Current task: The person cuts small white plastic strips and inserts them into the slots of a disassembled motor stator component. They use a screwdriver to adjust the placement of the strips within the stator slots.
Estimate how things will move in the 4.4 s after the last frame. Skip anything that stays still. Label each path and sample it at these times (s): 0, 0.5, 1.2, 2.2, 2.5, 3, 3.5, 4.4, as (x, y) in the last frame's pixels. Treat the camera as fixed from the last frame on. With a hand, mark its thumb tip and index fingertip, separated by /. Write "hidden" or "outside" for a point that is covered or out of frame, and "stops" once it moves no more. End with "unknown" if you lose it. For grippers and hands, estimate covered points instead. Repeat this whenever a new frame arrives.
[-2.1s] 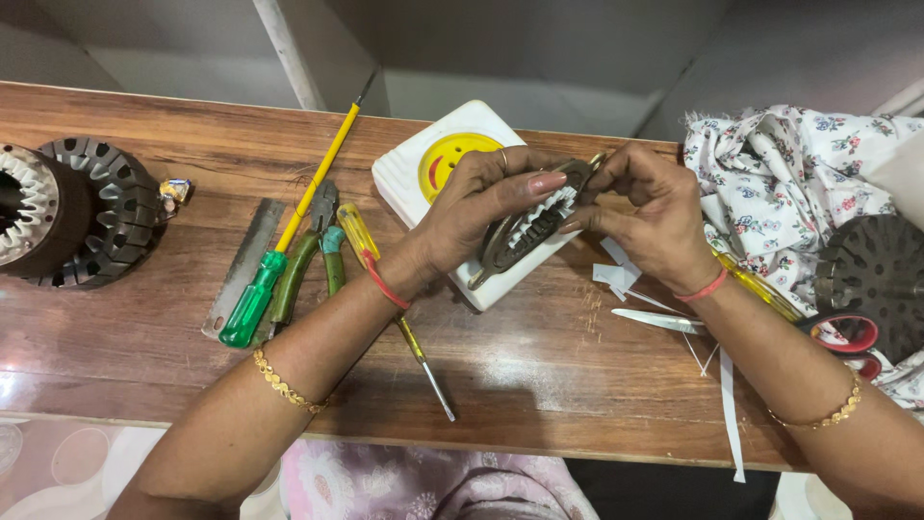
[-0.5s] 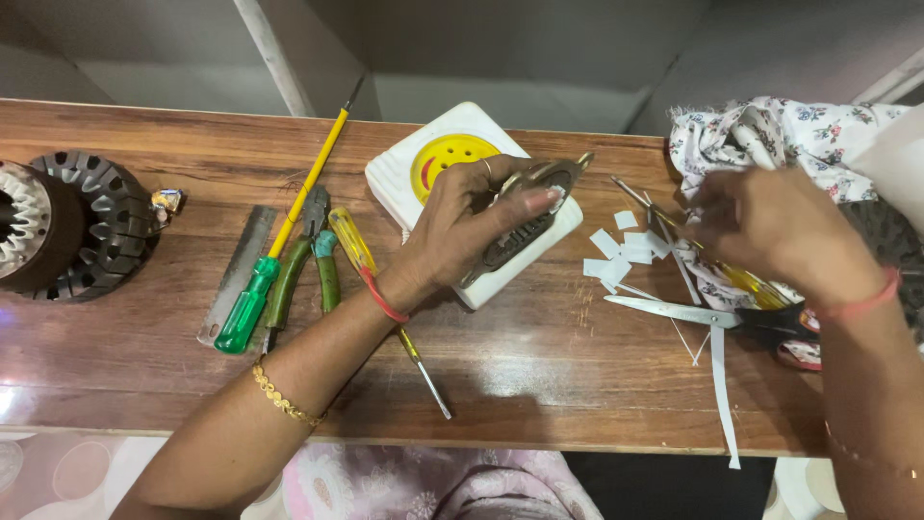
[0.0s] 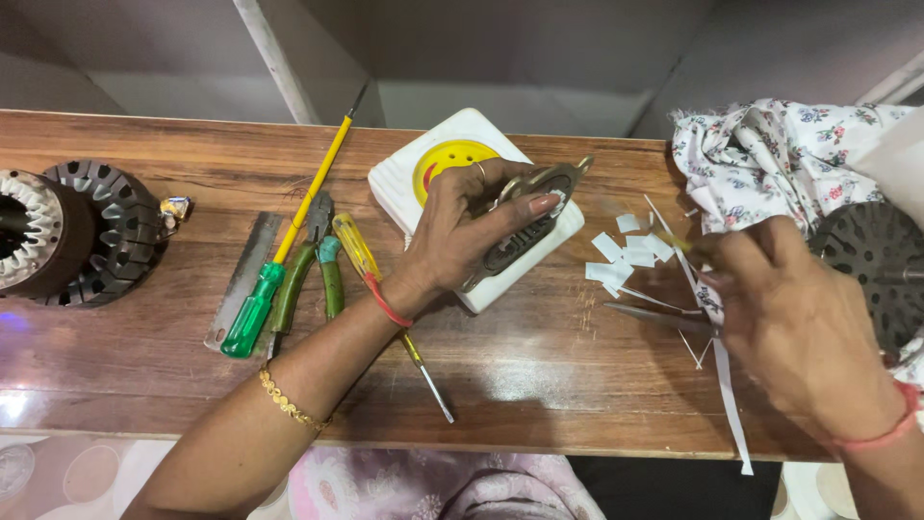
small yellow tester screwdriver: (700, 263) (637, 268) (605, 271) (613, 252) (597, 248) (583, 232) (611, 253) (697, 264)
left hand: (542, 202)/(540, 183) (540, 206)/(545, 196) (536, 208)/(542, 198) (521, 221)/(534, 203) (522, 220)/(533, 200) (521, 223)/(528, 202) (520, 217)/(521, 217) (615, 396)/(624, 368)
right hand: (730, 293)/(718, 252) (690, 310)/(660, 265) (649, 344)/(627, 287) (653, 320)/(611, 254) (628, 293)/(579, 226) (632, 309)/(573, 230) (663, 320)/(634, 275) (601, 269)/(596, 238)

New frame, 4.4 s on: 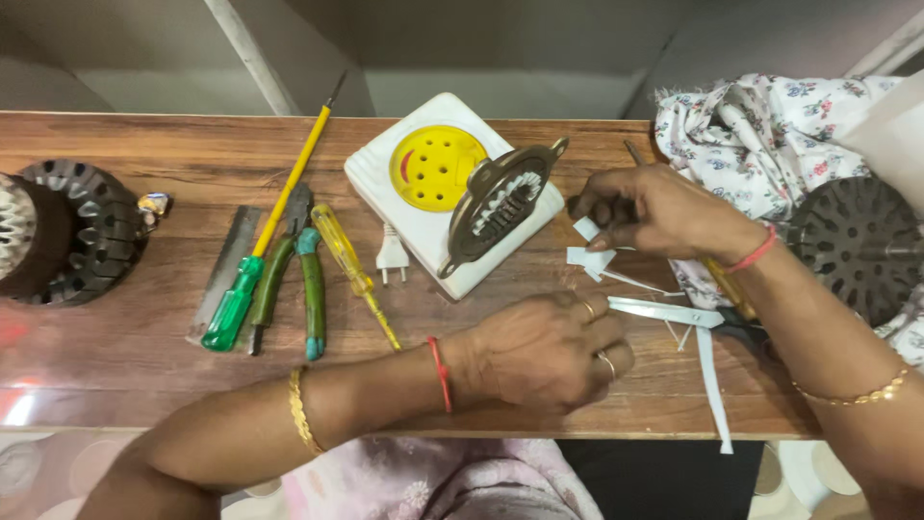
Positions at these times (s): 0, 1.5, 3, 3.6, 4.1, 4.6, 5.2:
small white plastic strip: (586, 228) (579, 244) (573, 248) (578, 246) (578, 277) (585, 277) (584, 267)
left hand: (599, 382)/(608, 353) (590, 334)/(591, 313) (590, 340)/(594, 316) (589, 337)/(585, 319) (579, 295)/(580, 255) (573, 281)/(577, 268) (566, 274)/(575, 273)
right hand: (586, 255)/(582, 223) (587, 256)/(595, 238) (596, 255)/(578, 240) (591, 255)/(579, 234) (604, 263)/(582, 243) (599, 287)/(583, 254) (595, 277)/(594, 274)

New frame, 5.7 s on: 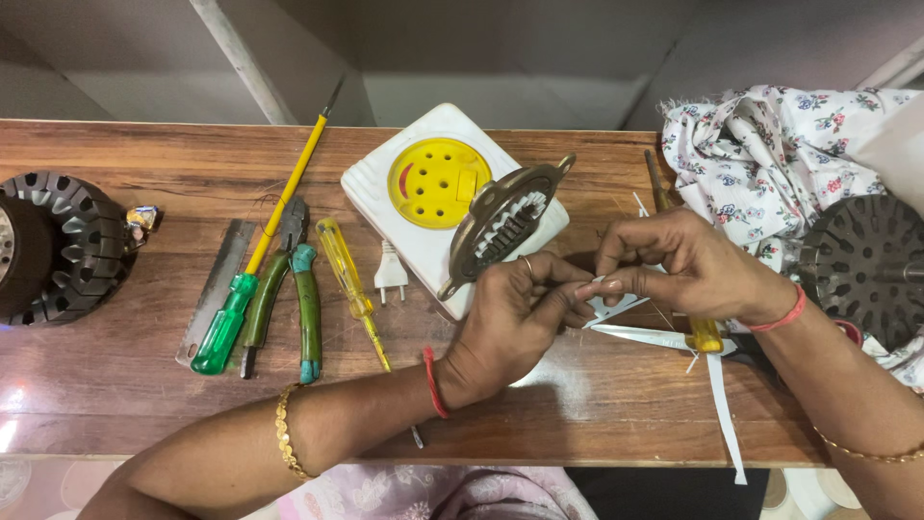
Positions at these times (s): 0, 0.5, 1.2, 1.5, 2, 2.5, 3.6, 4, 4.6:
left hand: (579, 288)/(590, 287) (576, 289)/(588, 286) (580, 291)/(586, 291) (577, 289)/(585, 290) (581, 288)/(584, 291) (584, 297)/(583, 303) (563, 301)/(569, 285) (587, 289)/(576, 279) (558, 293)/(562, 282)
right hand: (611, 289)/(606, 286) (607, 289)/(605, 291) (602, 295)/(602, 293) (604, 292)/(607, 294) (602, 295)/(603, 295) (604, 303)/(604, 302) (604, 296)/(616, 302) (601, 264)/(598, 268) (605, 297)/(601, 290)

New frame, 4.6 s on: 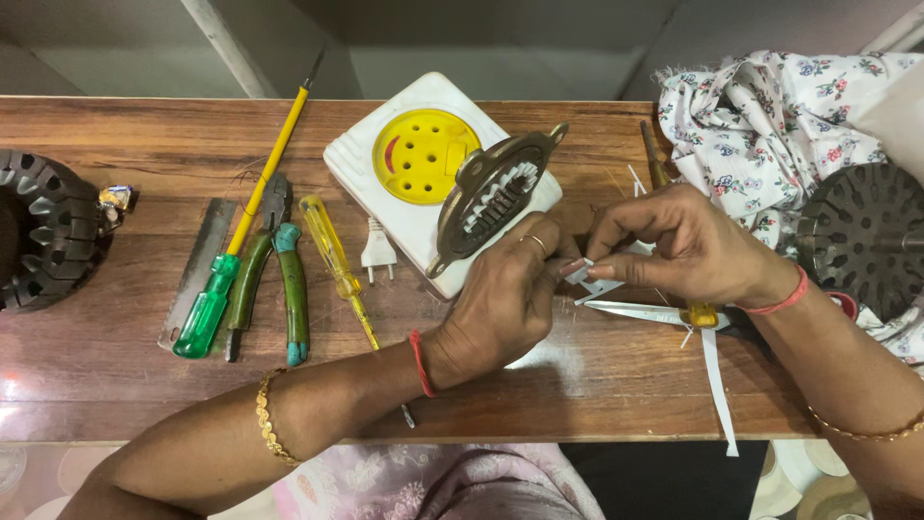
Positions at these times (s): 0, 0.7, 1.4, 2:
small white plastic strip: (577, 270) (569, 256) (570, 273) (578, 239)
left hand: (553, 272)/(557, 261) (556, 258)/(554, 255) (581, 252)/(562, 268) (582, 258)/(573, 253)
right hand: (602, 276)/(598, 268) (581, 270)/(598, 264) (583, 280)/(600, 284) (604, 246)/(606, 246)

